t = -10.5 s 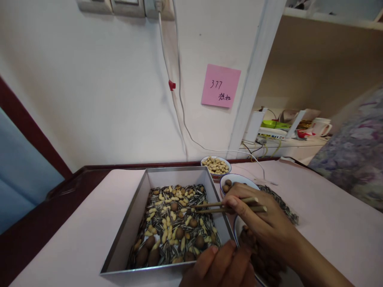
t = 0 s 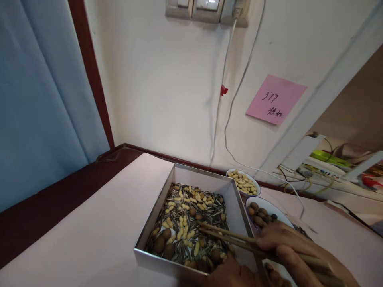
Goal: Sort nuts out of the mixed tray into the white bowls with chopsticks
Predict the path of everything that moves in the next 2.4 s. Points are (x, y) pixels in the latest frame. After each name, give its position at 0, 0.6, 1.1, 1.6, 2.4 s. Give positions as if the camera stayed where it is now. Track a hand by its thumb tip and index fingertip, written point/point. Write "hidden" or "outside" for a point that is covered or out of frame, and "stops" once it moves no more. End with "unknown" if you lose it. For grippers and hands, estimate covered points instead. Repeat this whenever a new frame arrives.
pair of wooden chopsticks: hidden (269, 244) (266, 241) (290, 244) (264, 239)

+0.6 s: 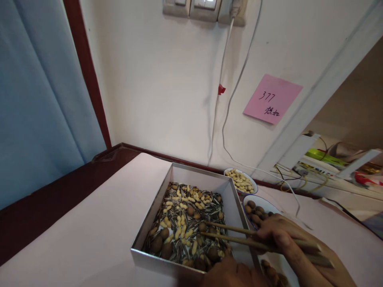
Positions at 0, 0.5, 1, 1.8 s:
pair of wooden chopsticks: (265, 242) (262, 239) (285, 241) (261, 236)
right hand: (275, 229)/(261, 243) (271, 228)/(260, 246) (303, 232)/(286, 243) (270, 224)/(261, 242)

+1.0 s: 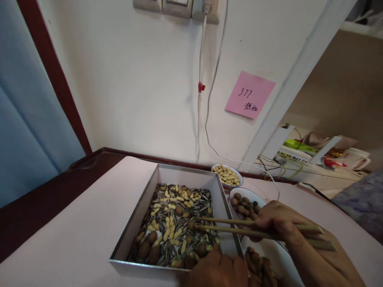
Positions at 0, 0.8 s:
pair of wooden chopsticks: (261, 230) (241, 228)
left hand: (252, 261)/(238, 278) (248, 269)/(233, 282)
right hand: (275, 219)/(262, 232) (249, 216)/(242, 234)

